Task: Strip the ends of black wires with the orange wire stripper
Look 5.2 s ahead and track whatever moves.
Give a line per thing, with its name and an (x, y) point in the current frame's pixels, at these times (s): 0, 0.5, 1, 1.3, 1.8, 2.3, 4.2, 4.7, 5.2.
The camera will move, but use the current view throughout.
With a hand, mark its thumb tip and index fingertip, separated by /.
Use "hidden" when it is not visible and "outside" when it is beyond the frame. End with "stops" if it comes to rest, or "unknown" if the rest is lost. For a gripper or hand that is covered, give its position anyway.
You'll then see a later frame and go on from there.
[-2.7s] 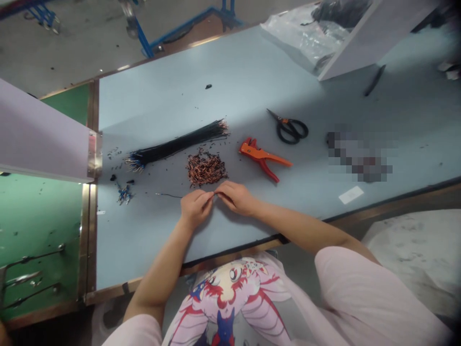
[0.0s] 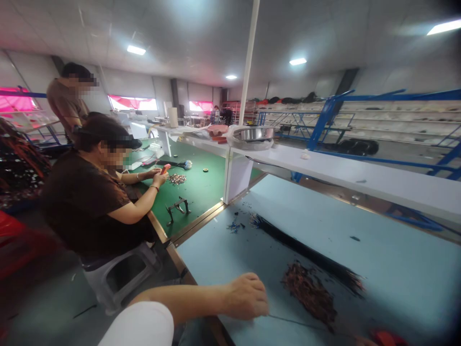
single black wire: (285, 321) (273, 295) (274, 299) (271, 290) (271, 290) (274, 282) hidden hidden (271, 282)
left hand: (265, 310)/(262, 310) (254, 266)/(257, 263) (317, 338)/(317, 320) (305, 325)/(306, 323) (304, 323)/(307, 328) (310, 319)/(306, 322) unknown

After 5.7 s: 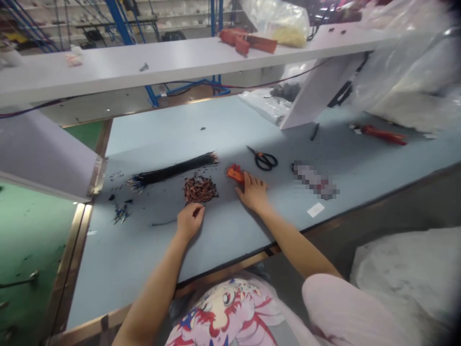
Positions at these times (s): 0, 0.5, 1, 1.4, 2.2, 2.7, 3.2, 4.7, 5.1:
orange wire stripper: (240, 178) (238, 169) (210, 197) (206, 203) (206, 202) (207, 203) (208, 202) (208, 200) (208, 198)
single black wire: (176, 220) (156, 224) (165, 219) (162, 220) (176, 211) (176, 210) (177, 209) (168, 214) (168, 215)
left hand: (202, 209)/(203, 209) (178, 200)/(179, 200) (187, 201)/(188, 202) (183, 201)/(184, 201) (194, 205)/(196, 204) (199, 206)/(201, 207) (199, 207)/(202, 207) (186, 201)/(189, 198) (188, 201)/(191, 202)
right hand: (237, 187)/(245, 173) (231, 177)/(233, 172) (210, 205)/(206, 202) (207, 208)/(200, 211) (205, 204)/(199, 209) (206, 209)/(203, 213) (205, 210)/(205, 212) (211, 203)/(204, 208) (210, 204)/(204, 205)

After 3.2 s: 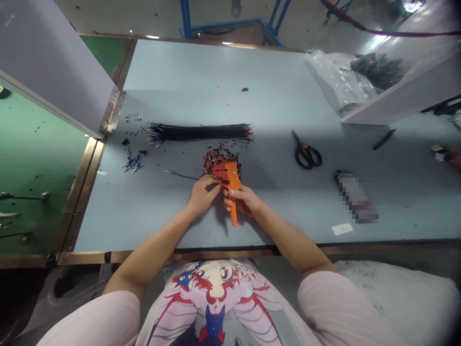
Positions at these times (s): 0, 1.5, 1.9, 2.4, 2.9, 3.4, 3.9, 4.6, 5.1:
single black wire: (194, 179) (184, 180) (183, 181) (185, 183) (172, 178) (176, 181) (180, 179) (187, 180) (187, 181)
left hand: (220, 185)/(223, 185) (207, 172)/(209, 170) (208, 174)/(210, 175) (208, 175)/(212, 175) (190, 171)/(198, 162) (205, 173)/(206, 173) (209, 174)/(210, 173) (214, 178)/(215, 178) (215, 179)/(216, 179)
right hand: (229, 192)/(226, 193) (237, 186)/(226, 188) (235, 186)/(226, 184) (236, 187)/(226, 182) (236, 198)/(225, 177) (236, 183)/(227, 187) (233, 190)/(228, 195) (232, 193)/(231, 199) (232, 195)/(231, 201)

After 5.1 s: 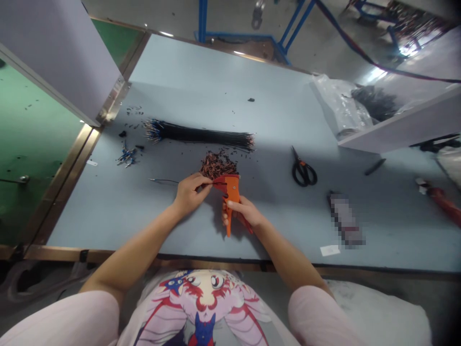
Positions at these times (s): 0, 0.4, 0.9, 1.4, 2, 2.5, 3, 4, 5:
left hand: (211, 185)/(212, 185) (210, 186)/(211, 187) (210, 186)/(211, 188) (211, 187)/(212, 189) (211, 187)/(212, 188) (211, 187)/(212, 188) (211, 189)/(211, 188) (223, 195)/(221, 188) (205, 178)/(205, 180)
right hand: (227, 203)/(225, 209) (226, 204)/(224, 210) (226, 204)/(225, 210) (227, 205)/(230, 217) (226, 206)/(230, 217) (225, 206)/(230, 217) (234, 202)/(225, 210) (229, 214)/(219, 212) (227, 210)/(221, 205)

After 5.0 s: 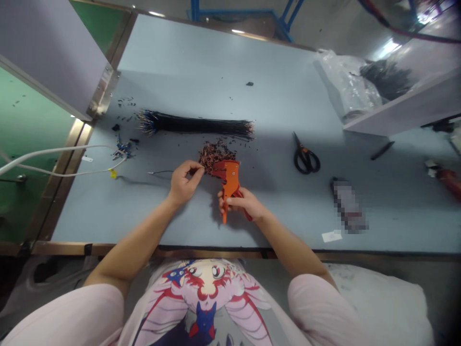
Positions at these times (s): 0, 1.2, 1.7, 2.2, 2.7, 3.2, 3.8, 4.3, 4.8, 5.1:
orange wire stripper: (231, 183) (232, 186) (231, 186) (246, 174) (238, 180) (230, 186) (225, 192) (232, 181) (202, 223) (246, 180)
single black wire: (177, 171) (177, 175) (177, 176) (174, 175) (178, 175) (176, 173) (169, 177) (172, 184) (156, 183) (159, 181)
left hand: (202, 170)/(203, 171) (207, 175)/(209, 174) (206, 176)/(210, 177) (203, 173)/(205, 173) (205, 178)/(207, 178) (203, 173)/(204, 173) (194, 164)/(195, 164) (204, 177)/(204, 181) (185, 163)/(185, 164) (186, 163)/(188, 164)
right hand: (225, 201)/(220, 196) (224, 198)/(223, 202) (222, 200)/(227, 208) (243, 182)/(236, 186) (233, 195)/(227, 193) (228, 205)/(221, 199) (224, 204)/(218, 201) (233, 193)/(224, 189) (203, 242)/(199, 231) (235, 195)/(232, 182)

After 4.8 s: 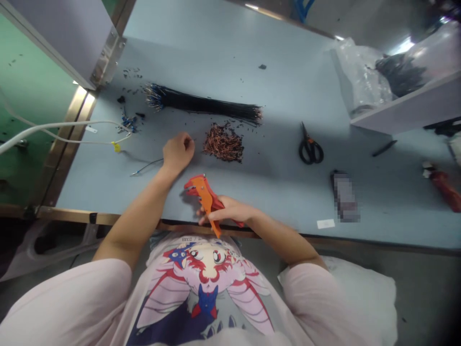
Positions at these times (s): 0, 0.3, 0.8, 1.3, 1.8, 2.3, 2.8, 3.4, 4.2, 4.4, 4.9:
orange wire stripper: (207, 199) (254, 160) (240, 160) (241, 157) (236, 164) (237, 165) (237, 165) (239, 166) (248, 158) stops
single black wire: (161, 160) (164, 158) (165, 157) (169, 156) (183, 155) (186, 156) (186, 156) (189, 157) (189, 157) (196, 163) (196, 157)
left hand: (191, 142)/(191, 144) (193, 142)/(194, 143) (194, 144)/(196, 144) (198, 144)/(201, 143) (211, 150)/(212, 152) (214, 154)/(215, 155) (214, 154)/(214, 155) (215, 155)/(216, 157) (217, 162)/(217, 164) (224, 173)/(223, 175) (217, 165)/(217, 168)
right hand: (208, 215)/(203, 207) (242, 173)/(239, 162) (229, 179)/(228, 167) (232, 176)/(227, 165) (233, 175)/(226, 175) (233, 175)/(227, 178) (232, 175)/(228, 178) (229, 177)/(235, 184) (237, 172)/(234, 165) (234, 173)/(237, 164) (236, 169)/(239, 166)

